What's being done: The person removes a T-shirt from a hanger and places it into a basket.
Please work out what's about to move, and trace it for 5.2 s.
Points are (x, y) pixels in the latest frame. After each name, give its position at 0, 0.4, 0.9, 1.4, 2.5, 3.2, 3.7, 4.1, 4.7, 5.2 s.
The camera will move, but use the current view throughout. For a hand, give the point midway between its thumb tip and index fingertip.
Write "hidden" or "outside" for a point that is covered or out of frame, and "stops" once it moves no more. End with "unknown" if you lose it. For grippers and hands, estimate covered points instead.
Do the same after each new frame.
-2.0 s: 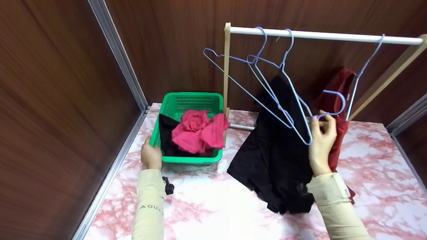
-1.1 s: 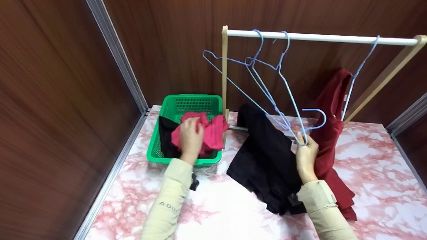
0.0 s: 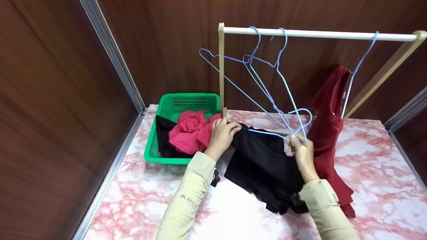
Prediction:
black T-shirt: (264, 167) (264, 167) (268, 162) (269, 162) (267, 164) (269, 169) (267, 168) (265, 168) (259, 172) (256, 177)
blue wire hanger: (284, 138) (284, 138) (294, 139) (298, 138) (294, 126) (293, 121) (291, 119) (294, 111) (297, 114) (304, 109)
left hand: (243, 125) (241, 122) (218, 113) (219, 119) (233, 122) (268, 154) (260, 154) (250, 151) (239, 147) (245, 157)
right hand: (291, 136) (291, 136) (302, 138) (310, 138) (312, 131) (308, 123) (305, 121) (309, 110) (309, 107) (310, 95)

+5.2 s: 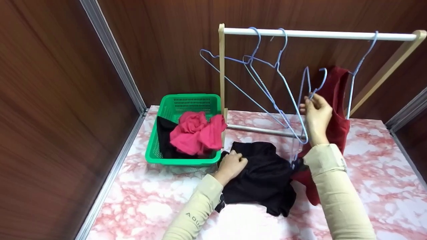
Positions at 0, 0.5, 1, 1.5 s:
blue wire hanger: (304, 109) (307, 99) (306, 88) hidden
left hand: (246, 158) (257, 170) (257, 178) unknown
right hand: (311, 95) (317, 80) (314, 69) unknown

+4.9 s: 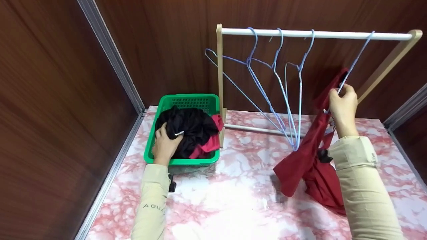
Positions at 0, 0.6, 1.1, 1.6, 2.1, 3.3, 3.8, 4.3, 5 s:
dark red T-shirt: (312, 155) (311, 154) (312, 155) (312, 153) (310, 152) (314, 138) (310, 136) (306, 138) (305, 143)
blue wire hanger: (340, 89) (339, 89) (339, 89) (336, 87) (329, 87) (330, 91) (325, 102) (326, 113) (325, 120)
left hand: (178, 126) (158, 130) (153, 139) unknown
right hand: (340, 84) (341, 84) (341, 82) (337, 82) (328, 83) (329, 91) (332, 100) (334, 111) (334, 115)

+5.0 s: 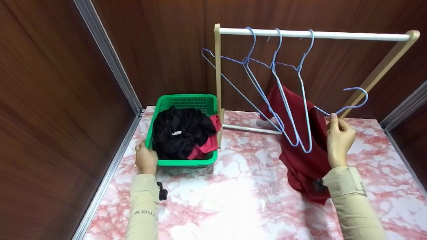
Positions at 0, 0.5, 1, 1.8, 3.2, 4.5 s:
dark red T-shirt: (304, 143) (300, 147) (296, 148) (289, 153) (275, 151) (283, 158)
blue wire hanger: (323, 120) (318, 123) (307, 128) (299, 133) (313, 134) (306, 128)
left hand: (150, 143) (147, 135) (188, 121) (247, 128) (216, 119) (249, 131)
right hand: (332, 116) (325, 120) (318, 126) (309, 130) (319, 128) (319, 125)

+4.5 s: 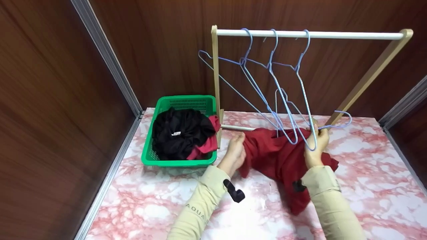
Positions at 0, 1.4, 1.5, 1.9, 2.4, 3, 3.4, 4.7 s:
dark red T-shirt: (282, 157) (275, 155) (272, 156) (268, 157) (264, 159) (261, 166) (263, 168) (267, 171)
blue wire hanger: (304, 127) (294, 117) (292, 117) (296, 114) (308, 107) (317, 111) (321, 111) (320, 88)
left hand: (248, 131) (257, 158) (254, 157) (246, 148) (237, 140) (234, 144) (242, 149) (249, 167)
right hand: (316, 123) (307, 119) (304, 120) (309, 115) (319, 106) (331, 99) (331, 95) (325, 66)

